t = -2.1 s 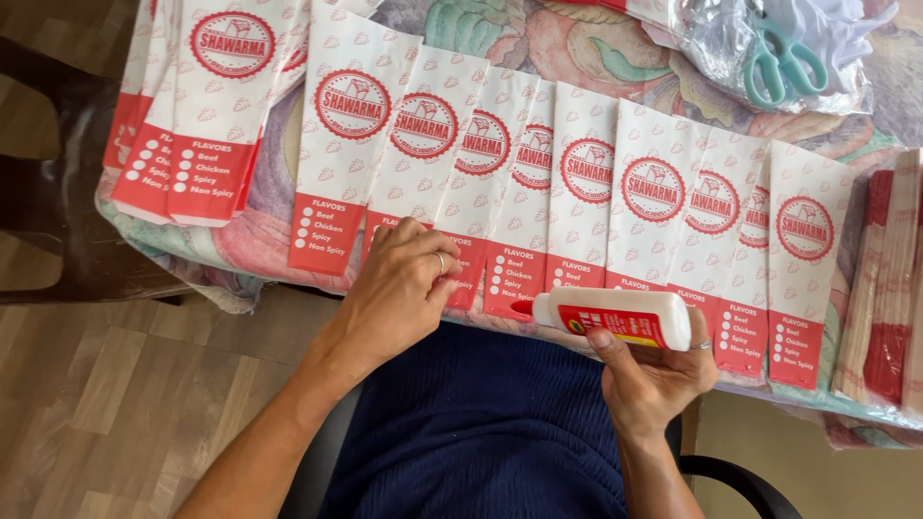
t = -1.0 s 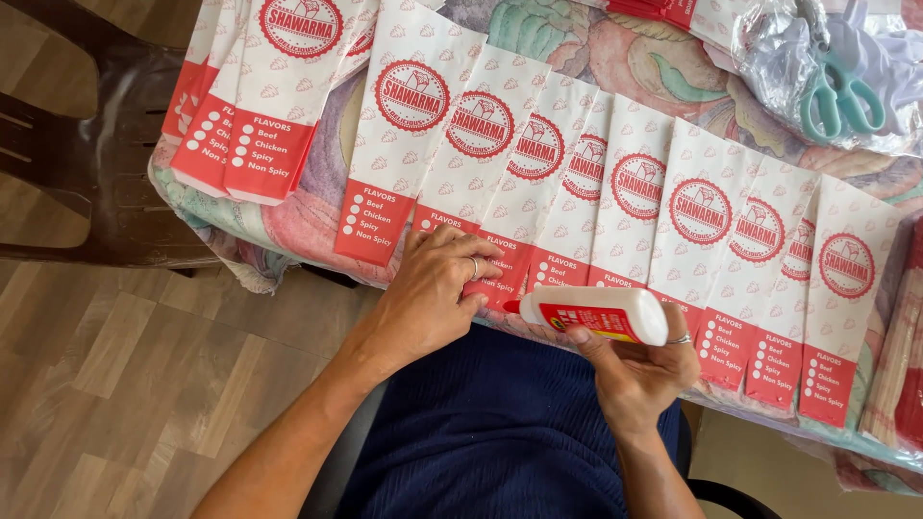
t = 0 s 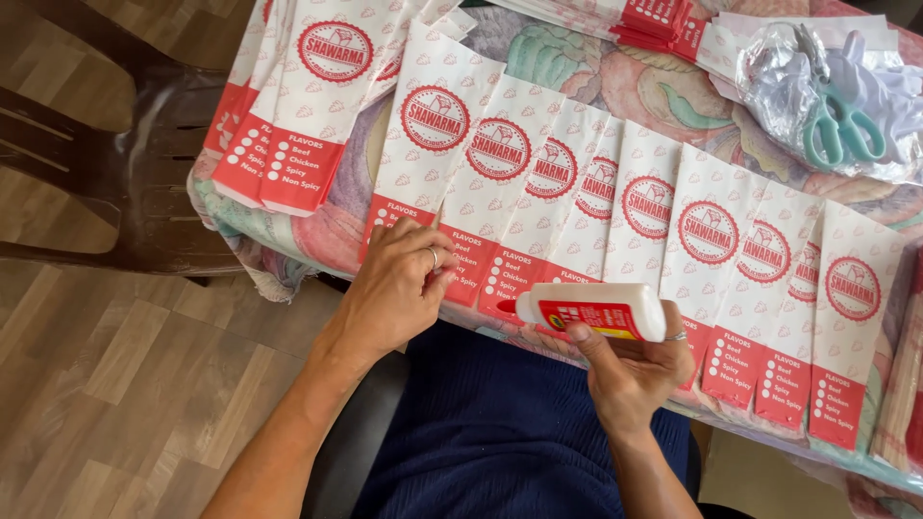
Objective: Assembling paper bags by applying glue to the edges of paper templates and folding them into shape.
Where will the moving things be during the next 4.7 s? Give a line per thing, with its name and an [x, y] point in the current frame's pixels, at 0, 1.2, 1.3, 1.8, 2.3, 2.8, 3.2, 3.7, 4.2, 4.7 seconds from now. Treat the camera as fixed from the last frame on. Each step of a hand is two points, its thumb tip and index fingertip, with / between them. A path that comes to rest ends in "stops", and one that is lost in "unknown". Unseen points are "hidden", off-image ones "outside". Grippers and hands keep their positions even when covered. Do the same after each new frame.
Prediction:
white glue bottle with red nozzle: [591, 310] [539, 298] [527, 292] [561, 303] [527, 273] [430, 235] [492, 251] [452, 250] [510, 263] [540, 289]
left hand: [451, 269]/[452, 272] [447, 293]/[453, 271] [442, 288]/[455, 272] [427, 278]/[456, 269] [385, 261]/[391, 247] [365, 280]/[380, 253] [374, 268]/[384, 252] [367, 262]/[392, 251] [358, 258]/[393, 247] [353, 252]/[391, 239]
right hand: [575, 325]/[618, 312] [530, 323]/[566, 296] [509, 310]/[545, 284] [539, 319]/[582, 289] [508, 293]/[548, 262] [417, 258]/[450, 226] [477, 275]/[513, 241] [435, 271]/[471, 240] [491, 285]/[529, 258] [520, 306]/[558, 297]

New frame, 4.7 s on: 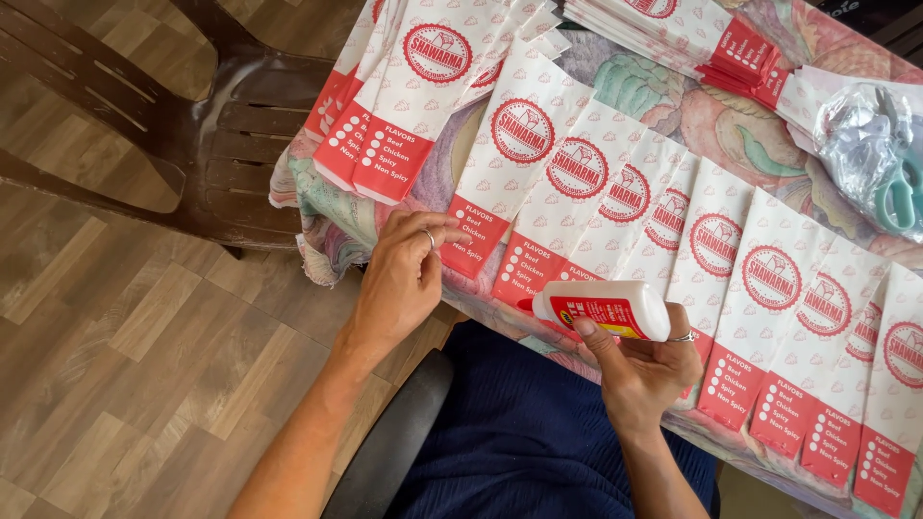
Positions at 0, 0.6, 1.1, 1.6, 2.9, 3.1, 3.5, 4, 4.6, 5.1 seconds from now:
white glue bottle with red nozzle: [601, 308] [601, 317] [592, 314] [664, 318] [765, 142] stops
left hand: [428, 247]/[467, 239] [495, 291]/[503, 273] [495, 289]/[501, 274] [477, 278]/[497, 272] [870, 460]/[859, 446] [918, 512]/[921, 503] [885, 501]/[914, 498] [880, 506]/[879, 499] [865, 506]/[863, 499] [865, 492]/[849, 489]
right hand: [582, 322]/[622, 319] [582, 330]/[627, 319] [571, 326]/[611, 315] [663, 327]/[678, 334] outside outside outside outside outside outside

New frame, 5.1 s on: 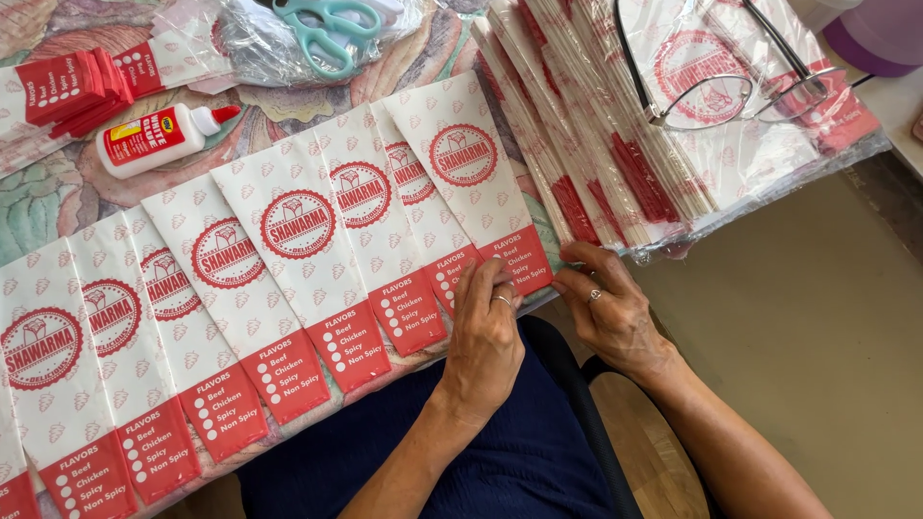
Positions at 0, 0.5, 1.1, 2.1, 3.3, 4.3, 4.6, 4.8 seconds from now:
left hand: [516, 292]/[512, 298] [516, 293]/[509, 298] [536, 283]/[512, 277] [531, 290]/[511, 286] [458, 332]/[453, 307] [461, 329]/[457, 330] [463, 316]/[458, 328] [463, 318]/[454, 332]
right hand: [558, 274]/[554, 277] [565, 267]/[559, 256] [548, 265]/[558, 257] [550, 269]/[556, 255] [505, 322]/[489, 304] [484, 317]/[483, 316] [477, 309]/[486, 310] [481, 310]/[497, 304]

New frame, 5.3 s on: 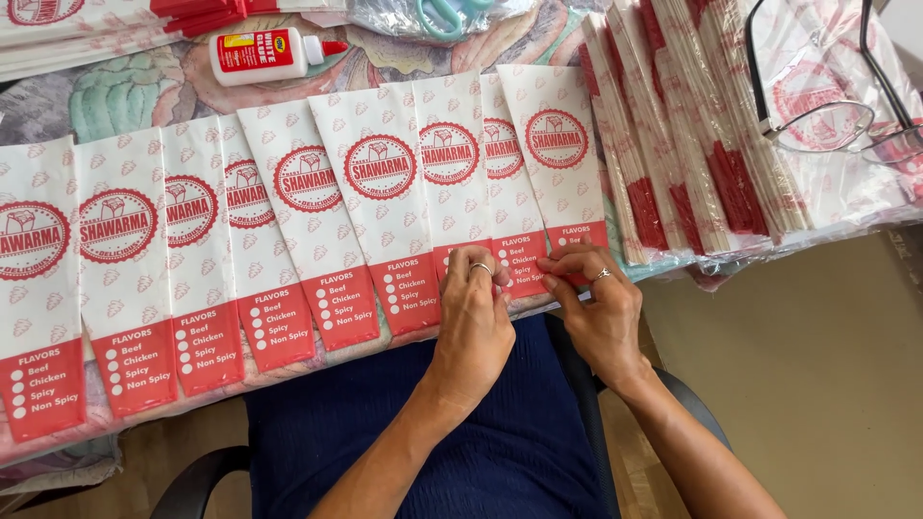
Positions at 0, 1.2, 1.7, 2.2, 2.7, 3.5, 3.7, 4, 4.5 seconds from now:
left hand: [508, 292]/[503, 291] [524, 288]/[509, 275] [460, 321]/[452, 299] [466, 318]/[460, 304] [466, 314]/[460, 313] [462, 302]/[449, 300] stops
right hand: [540, 274]/[550, 273] [543, 274]/[548, 276] [585, 272]/[553, 262] [489, 313]/[487, 302] [494, 308]/[494, 308] [487, 298]/[496, 290] [474, 296]/[488, 285] [485, 294]/[491, 286] [472, 296]/[487, 282]

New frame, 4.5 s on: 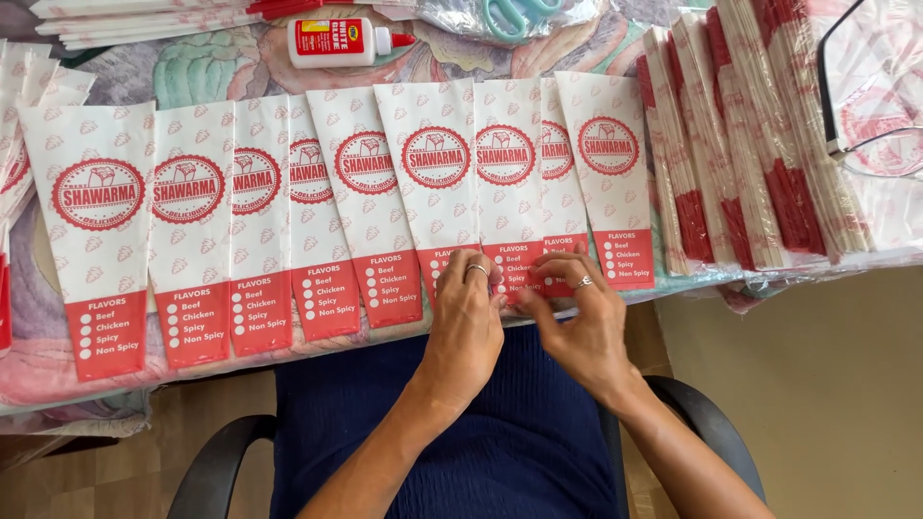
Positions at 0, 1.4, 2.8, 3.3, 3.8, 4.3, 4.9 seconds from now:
left hand: [506, 293]/[498, 289] [440, 321]/[437, 320] [442, 300]/[429, 294] [431, 304]/[429, 292] [439, 303]/[424, 281] [406, 330]/[411, 319] [376, 336]/[375, 322]
right hand: [519, 288]/[535, 277] [477, 316]/[472, 325] [464, 297]/[472, 290] [468, 301]/[474, 290] [452, 304]/[468, 288] [480, 298]/[469, 274] [404, 331]/[400, 321]

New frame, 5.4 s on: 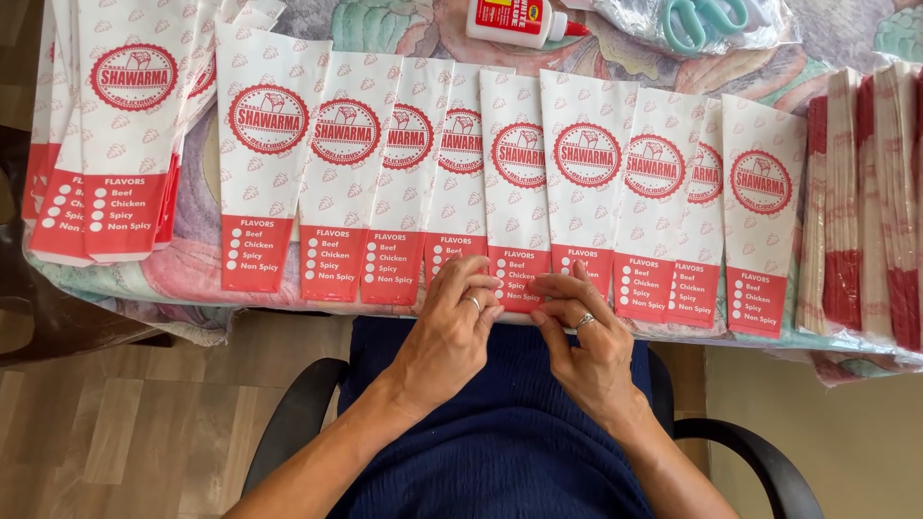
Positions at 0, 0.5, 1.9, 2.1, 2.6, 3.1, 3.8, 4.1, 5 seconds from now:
left hand: [500, 301]/[489, 306] [506, 291]/[498, 283] [444, 299]/[456, 285] [421, 308]/[433, 289] [435, 317]/[436, 304] [441, 294]/[429, 301] [435, 287]/[432, 276] [441, 289]/[434, 273] [359, 308]/[364, 286]
right hand: [531, 304]/[537, 310] [526, 306]/[541, 302] [551, 302]/[549, 290] [498, 314]/[484, 294] [479, 318]/[478, 314] [470, 298]/[483, 305] [457, 301]/[473, 288] [476, 305]/[474, 290] [399, 313]/[393, 295]

